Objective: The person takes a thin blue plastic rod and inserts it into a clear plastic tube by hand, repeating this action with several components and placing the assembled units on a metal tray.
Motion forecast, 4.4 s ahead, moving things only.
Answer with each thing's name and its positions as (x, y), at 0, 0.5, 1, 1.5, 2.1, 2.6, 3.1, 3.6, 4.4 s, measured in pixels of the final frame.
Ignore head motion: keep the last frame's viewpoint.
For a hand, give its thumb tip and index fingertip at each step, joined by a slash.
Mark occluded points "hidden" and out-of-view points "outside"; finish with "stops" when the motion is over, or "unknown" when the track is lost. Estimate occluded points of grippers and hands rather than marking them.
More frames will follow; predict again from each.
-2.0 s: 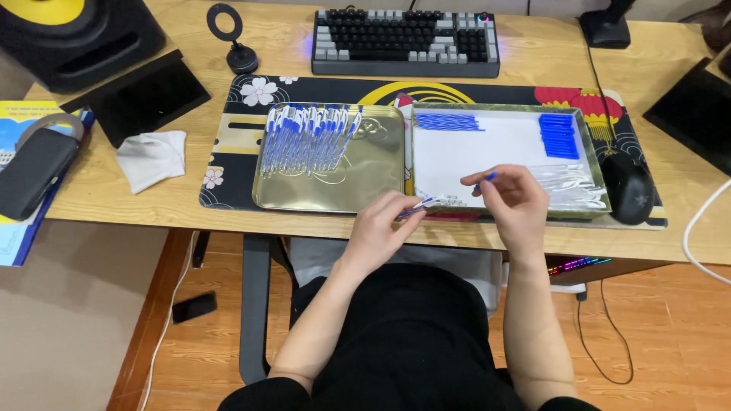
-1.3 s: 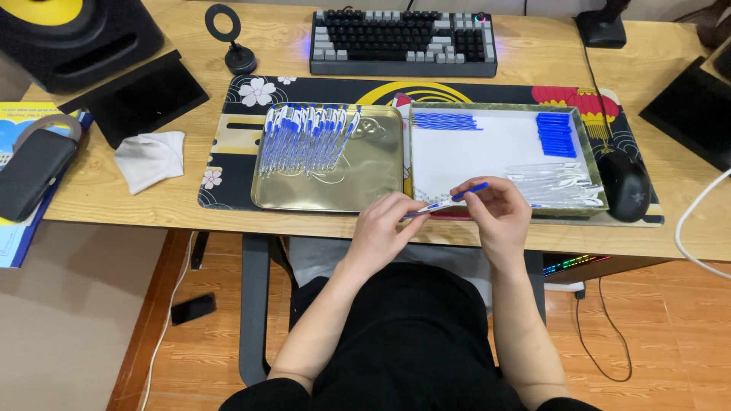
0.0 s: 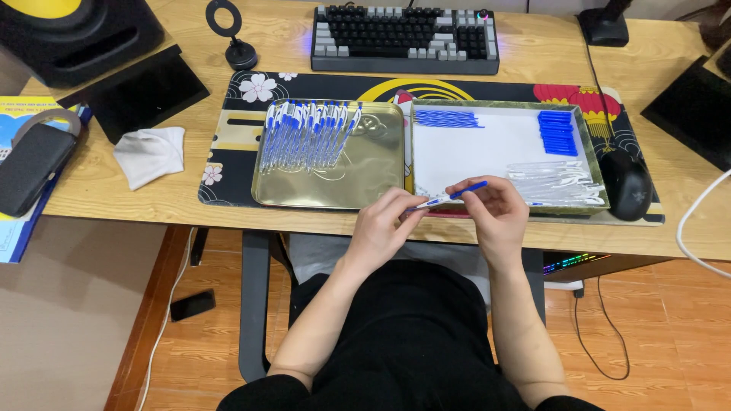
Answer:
clear pen barrel with white clip: (421, 205) (422, 206) (418, 203) (419, 203) (422, 215) (425, 221) (423, 201) (423, 207) (424, 198)
short blue pen plunger: (469, 190) (461, 195) (453, 193) (444, 197) (442, 216) (442, 225) (446, 200) (445, 206) (444, 196)
right hand: (461, 191)/(469, 180) (451, 198)/(454, 191) (463, 191)/(462, 186) (449, 198)/(449, 197) (447, 218)/(441, 210) (450, 231)/(442, 221) (456, 212)/(435, 191) (451, 204)/(428, 200) (462, 192)/(433, 185)

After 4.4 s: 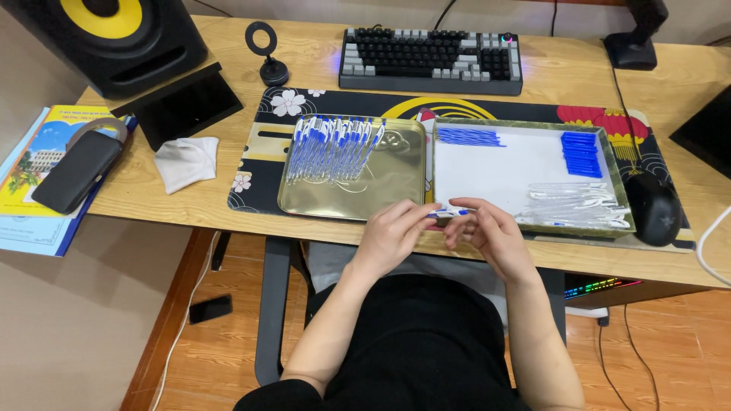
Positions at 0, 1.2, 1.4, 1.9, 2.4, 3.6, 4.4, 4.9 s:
clear pen barrel with white clip: (441, 213) (448, 227) (450, 230) (444, 237) (439, 209) hidden hidden hidden
short blue pen plunger: (461, 212) (467, 230) (469, 232) (465, 219) (462, 207) hidden hidden hidden
left hand: (433, 221)/(439, 208) (442, 232)/(450, 219) (443, 233)/(450, 220) (443, 237)/(454, 226) (427, 214)/(433, 204) (382, 148)/(377, 142) (404, 168)/(406, 169) (413, 173)/(416, 172)
right hand: (479, 209)/(451, 201) (481, 217)/(453, 222) (479, 221)/(446, 226) (466, 233)/(450, 241) (500, 207)/(464, 201) (479, 211)/(467, 205) (539, 193)/(537, 185) (554, 184)/(546, 184)

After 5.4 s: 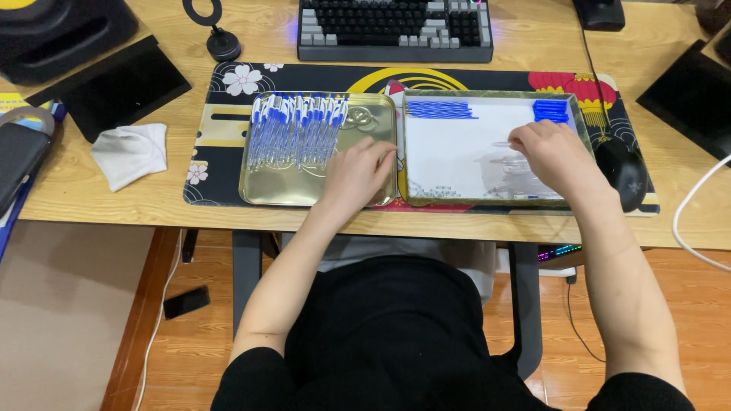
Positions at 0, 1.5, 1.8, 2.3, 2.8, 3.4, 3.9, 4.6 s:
clear pen barrel with white clip: (507, 145) (370, 184) (372, 185) (365, 176) (391, 184) (418, 197) (417, 198) (409, 194)
small metal spring: hidden hidden hidden (434, 161) (416, 192) hidden hidden hidden
left hand: (392, 153)/(398, 150) (369, 167)/(392, 177) (372, 169)/(396, 178) (364, 169)/(387, 172) (410, 193)/(411, 186) (419, 202)/(421, 189) (418, 205)/(424, 185) (409, 203)/(412, 191)
right hand: (522, 144)/(517, 141) (413, 185)/(409, 179) (419, 178)/(421, 175) (434, 166)/(435, 156) (421, 195)/(417, 190) (447, 186)/(448, 180) (443, 187)/(443, 181) (453, 160)/(445, 157)

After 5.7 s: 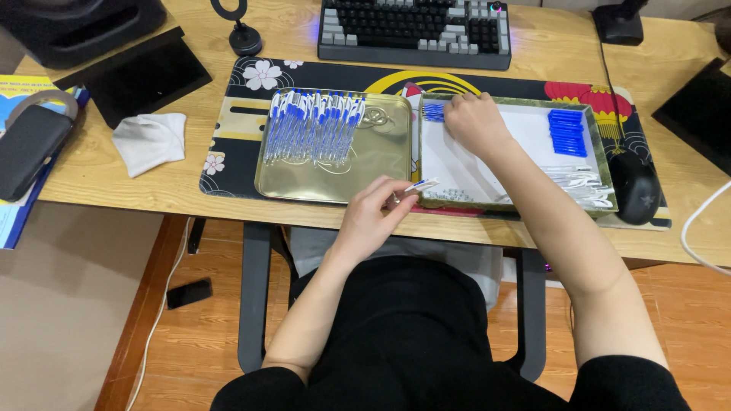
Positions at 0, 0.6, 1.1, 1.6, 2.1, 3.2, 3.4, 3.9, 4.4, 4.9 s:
clear pen barrel with white clip: (410, 190) (409, 190) (413, 190) (414, 191) (415, 192) (393, 189) (398, 189) (430, 196) (433, 199) (436, 202)
thin blue ink refill rod: hidden (508, 72) (501, 96) (491, 99) (482, 103) (443, 187) (456, 184) (516, 180) (489, 188) (485, 191)
left hand: (414, 202)/(416, 189) (412, 199)/(415, 188) (416, 200)/(417, 189) (418, 201)/(420, 190) (419, 202)/(420, 190) (411, 198)/(404, 198) (417, 199)/(412, 196) (426, 204)/(433, 189) (425, 205)/(437, 192) (431, 209)/(443, 193)
right hand: (451, 119)/(454, 116) (513, 73)/(500, 91) (501, 100)/(492, 108) (492, 102)/(484, 113) (483, 108)/(475, 116) (447, 192)/(439, 180) (460, 187)/(457, 179) (539, 179)/(528, 170) (492, 187)/(481, 185) (493, 190)/(529, 176)

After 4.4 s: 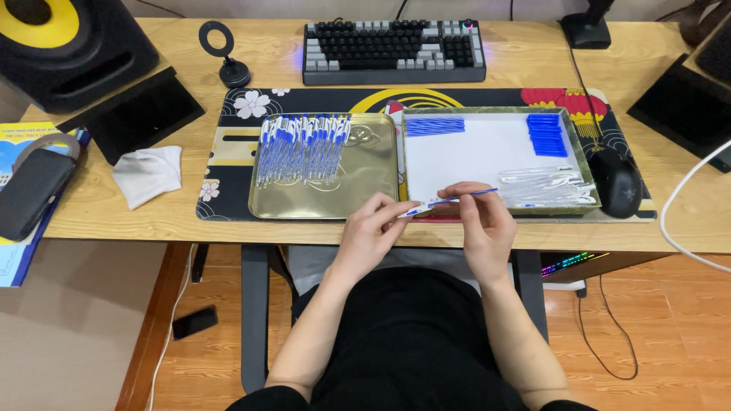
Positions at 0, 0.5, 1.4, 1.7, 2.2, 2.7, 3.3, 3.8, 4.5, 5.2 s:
clear pen barrel with white clip: (413, 211) (417, 214) (390, 213) stops
right hand: (465, 195)/(455, 194) (467, 197)/(498, 182) (630, 154)/(617, 157) (625, 160)/(612, 166) (571, 148)/(569, 151) (548, 151)/(543, 149) (554, 171)/(544, 163) (551, 163)/(540, 159) (543, 157)/(543, 147) (545, 149)/(547, 147)

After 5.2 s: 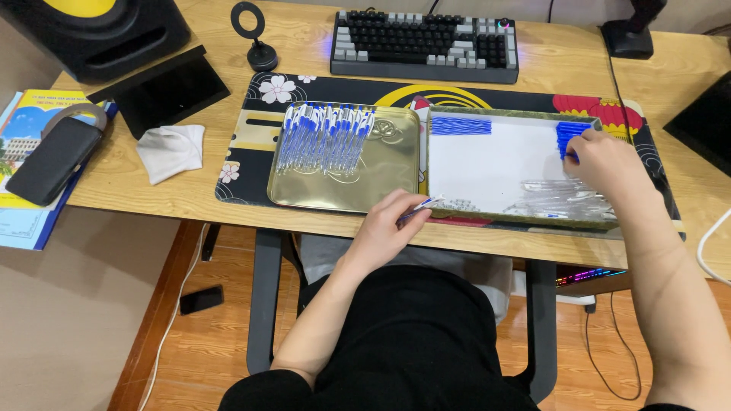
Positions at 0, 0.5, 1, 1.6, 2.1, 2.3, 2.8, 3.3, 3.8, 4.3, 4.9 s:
clear pen barrel with white clip: (413, 210) (416, 201) (418, 224) (418, 224) (418, 223) (420, 222) (419, 219) (418, 215) (427, 211) stops
short blue pen plunger: (570, 155) (557, 136) (469, 208) (457, 209) (453, 212) (454, 212) (447, 213) (444, 208) (447, 206) (443, 209) (449, 215)
left hand: (426, 214)/(430, 202) (422, 209)/(433, 180) (435, 222)/(443, 212) (442, 219)/(448, 210) (441, 219)/(444, 210) (440, 219)/(442, 210) (440, 217)/(443, 208) (437, 214)/(440, 205) (435, 221)/(440, 193) (424, 213)/(435, 204) (428, 218)/(437, 199)
right hand: (574, 158)/(576, 156) (559, 135)/(558, 128) (477, 201)/(477, 196) (465, 206)/(465, 199) (459, 211)/(458, 205) (458, 213)/(456, 205) (455, 207)/(456, 198) (454, 208)/(455, 200) (458, 205)/(458, 197) (446, 211)/(454, 208) (457, 209)/(436, 206)

